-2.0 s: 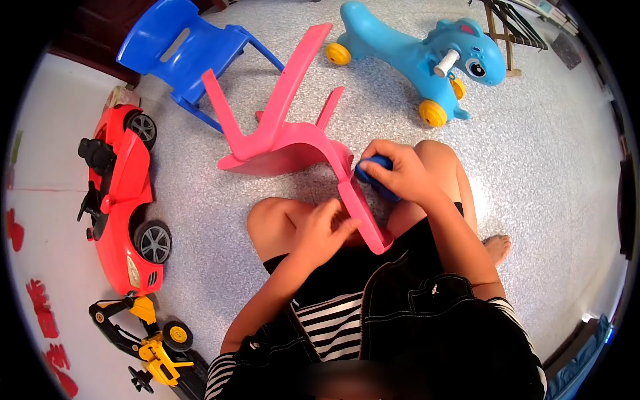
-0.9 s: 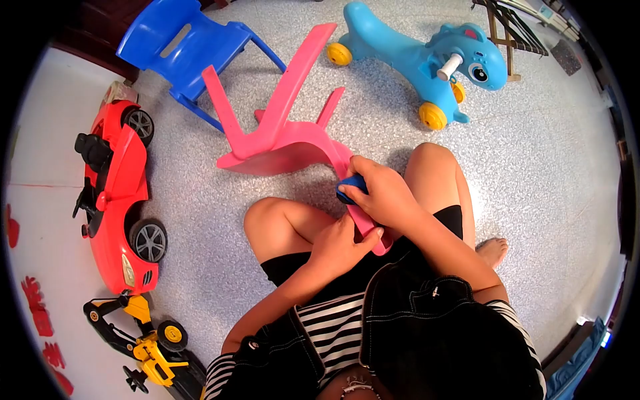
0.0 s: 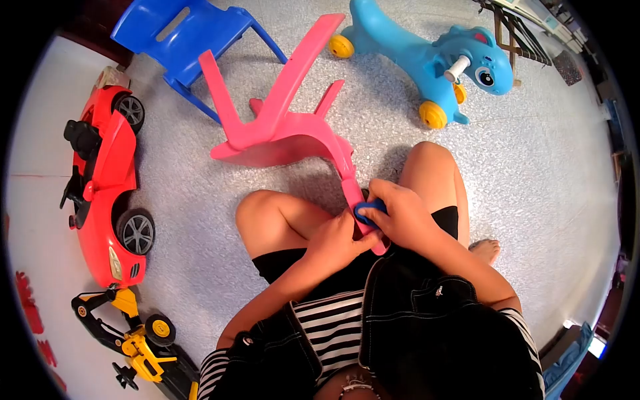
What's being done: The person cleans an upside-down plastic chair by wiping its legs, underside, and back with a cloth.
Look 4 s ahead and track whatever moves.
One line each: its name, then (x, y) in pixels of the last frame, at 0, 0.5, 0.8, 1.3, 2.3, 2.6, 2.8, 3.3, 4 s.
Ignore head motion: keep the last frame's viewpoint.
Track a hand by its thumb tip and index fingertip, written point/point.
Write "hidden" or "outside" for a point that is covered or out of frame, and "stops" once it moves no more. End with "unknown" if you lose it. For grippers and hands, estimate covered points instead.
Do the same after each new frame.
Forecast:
pink plastic chair: (294, 136) (290, 135) (289, 135) (290, 135) (291, 135) (293, 135) (293, 135) (285, 116) (271, 85)
blue and dark gray cloth: (369, 211) (364, 209) (357, 198) (370, 217) (360, 203) (383, 202) (395, 225) (421, 207) hidden
left hand: (380, 236)/(358, 215) (377, 237)/(357, 219) (378, 243)/(354, 218) (384, 240)/(361, 219) (378, 243)/(359, 218) (301, 206)/(290, 191) (239, 174)/(209, 163) (221, 129)/(211, 124) (233, 131)/(234, 119)
right hand: (364, 211)/(376, 201) (358, 210)/(369, 195) (350, 194)/(365, 184) (362, 217)/(380, 205) (351, 204)/(364, 189) (379, 185)/(384, 176) (398, 249)/(387, 232) (409, 202)/(417, 193) unknown

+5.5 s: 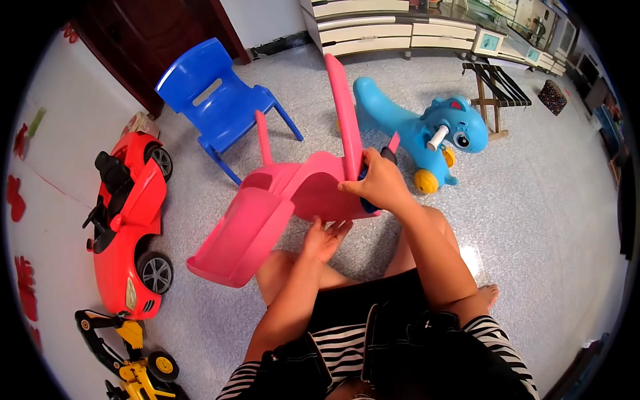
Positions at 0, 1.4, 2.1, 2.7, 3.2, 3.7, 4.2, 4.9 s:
pink plastic chair: (310, 190) (283, 224) (290, 220) (291, 215) (293, 212) (293, 210) (292, 209) (288, 213)
blue and dark gray cloth: (372, 190) (327, 220) (337, 211) (341, 176) (359, 177) (353, 185) (348, 202) (319, 205)
left hand: (318, 213)/(332, 212) (256, 232)/(247, 218) (308, 198)/(305, 201) (305, 202)/(300, 205) stops
right hand: (342, 187)/(364, 159) (324, 221)/(319, 207) (336, 173)/(330, 163) (338, 175)/(330, 168) (354, 134)/(348, 127) (350, 128)/(343, 121) (348, 169)/(337, 159) (329, 200)/(319, 191)

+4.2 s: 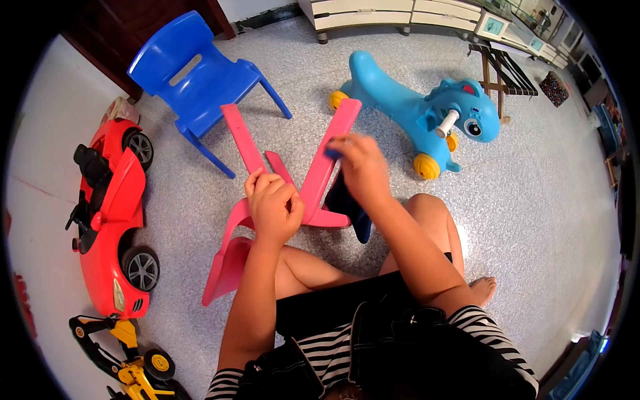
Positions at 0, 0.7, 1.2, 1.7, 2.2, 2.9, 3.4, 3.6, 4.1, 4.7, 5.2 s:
pink plastic chair: (281, 206) (276, 210) (236, 236) (269, 216) (274, 209) (265, 207) (264, 214) (262, 216) (265, 218) (259, 220) (257, 219)
blue and dark gray cloth: (346, 195) (313, 200) (299, 253) (263, 203) (245, 127) (250, 173) (242, 227) (280, 242) (258, 223) (280, 234) (262, 237)
left hand: (297, 195)/(292, 200) (294, 195)/(291, 198) (307, 243)/(268, 210) (270, 198)/(260, 171) (252, 121)/(241, 108) (232, 113)/(221, 103) (267, 203)/(252, 181) (279, 244)/(262, 220) (255, 196)/(248, 193) (272, 218)/(268, 214) (256, 221)/(247, 216)
right hand: (346, 156)/(333, 145) (324, 194)/(312, 184) (290, 253)/(273, 222) (280, 179)/(288, 180) (278, 183)/(288, 182) (274, 189)/(284, 187) (273, 185)/(285, 184) (278, 185)/(287, 184) (278, 182)/(284, 179) stops

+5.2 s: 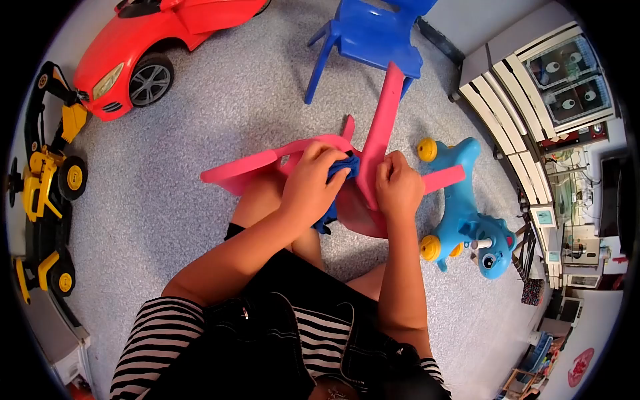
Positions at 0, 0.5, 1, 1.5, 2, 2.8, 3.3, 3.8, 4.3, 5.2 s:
blue and dark gray cloth: (335, 185) (310, 155) (305, 160) (307, 159) (303, 161) (322, 170) (382, 232) (370, 172) (363, 211) (294, 215)
left hand: (346, 170)/(343, 158) (314, 140)/(309, 131) (334, 146)/(325, 144) (345, 148)/(332, 144) (336, 146)/(334, 143) (323, 121)/(325, 134) (331, 127)/(330, 113) (338, 128)/(319, 138) (336, 122)/(333, 114) (221, 183)/(214, 169)
right hand: (383, 162)/(388, 165) (382, 162)/(387, 166) (382, 162)/(387, 166) (380, 161)/(387, 165) (380, 162)/(386, 167) (421, 170)/(426, 164) (369, 231)/(384, 214) (368, 161)/(375, 161) (360, 214)/(363, 203) (294, 181)/(296, 165)

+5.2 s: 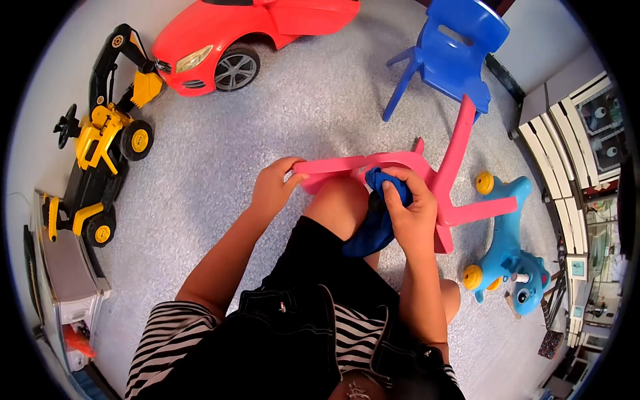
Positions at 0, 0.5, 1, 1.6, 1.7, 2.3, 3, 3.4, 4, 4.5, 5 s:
pink plastic chair: (410, 180) (479, 201) (482, 210) (482, 213) (483, 213) stops
blue and dark gray cloth: (378, 215) (428, 243) (428, 261) (433, 257) (441, 253) (455, 233) (468, 227) (448, 245) (439, 250) (453, 231) (465, 224)
left hand: (306, 176)/(301, 162) (420, 220)/(411, 211) (413, 250)/(416, 242) (408, 249)/(417, 237) (410, 250)/(418, 237) (412, 250)/(414, 238) (413, 251)/(414, 240) (413, 250)/(413, 240) (411, 250)/(414, 240) (414, 251)/(413, 239) (416, 251)/(414, 240)
right hand: (385, 185)/(388, 172) (448, 226)/(451, 218) (426, 253)/(438, 251) (441, 242)/(451, 241) (449, 237)/(458, 238) (450, 232)/(458, 231) (455, 226)/(462, 223) (446, 234)/(453, 233) (434, 248)/(441, 245) (449, 229)/(456, 229) (462, 219)/(469, 218)

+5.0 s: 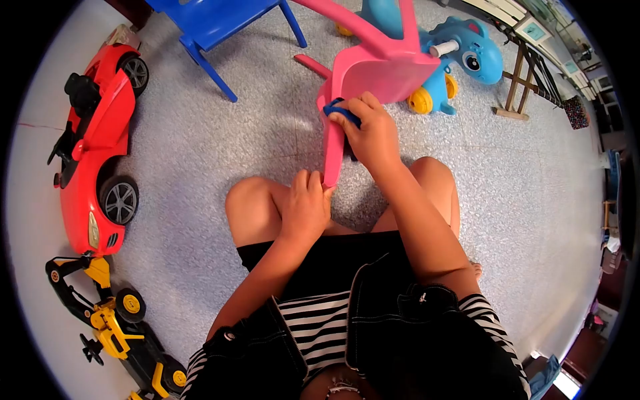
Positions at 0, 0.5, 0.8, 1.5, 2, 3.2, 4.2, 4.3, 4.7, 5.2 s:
blue and dark gray cloth: (343, 118) (335, 185) (332, 180) (356, 194) (280, 211) (321, 192) (300, 163) (302, 155) (290, 159) (317, 158)
left hand: (332, 187)/(320, 180) (327, 193)/(322, 179) (323, 194)/(319, 180) (320, 204)/(308, 188) (251, 197)/(255, 183) (322, 178)/(318, 180) (298, 149)/(307, 137) (318, 152)/(324, 143) (333, 128)/(329, 138) (313, 146)/(317, 133)
right hand: (335, 117)/(341, 108) (333, 195)/(334, 183) (326, 189)/(327, 179) (358, 166)/(361, 161) (355, 178)/(354, 162) (315, 120)/(308, 124) (326, 120)/(333, 85) (327, 119)/(340, 87) (343, 115)/(341, 101) (338, 115)/(341, 100)

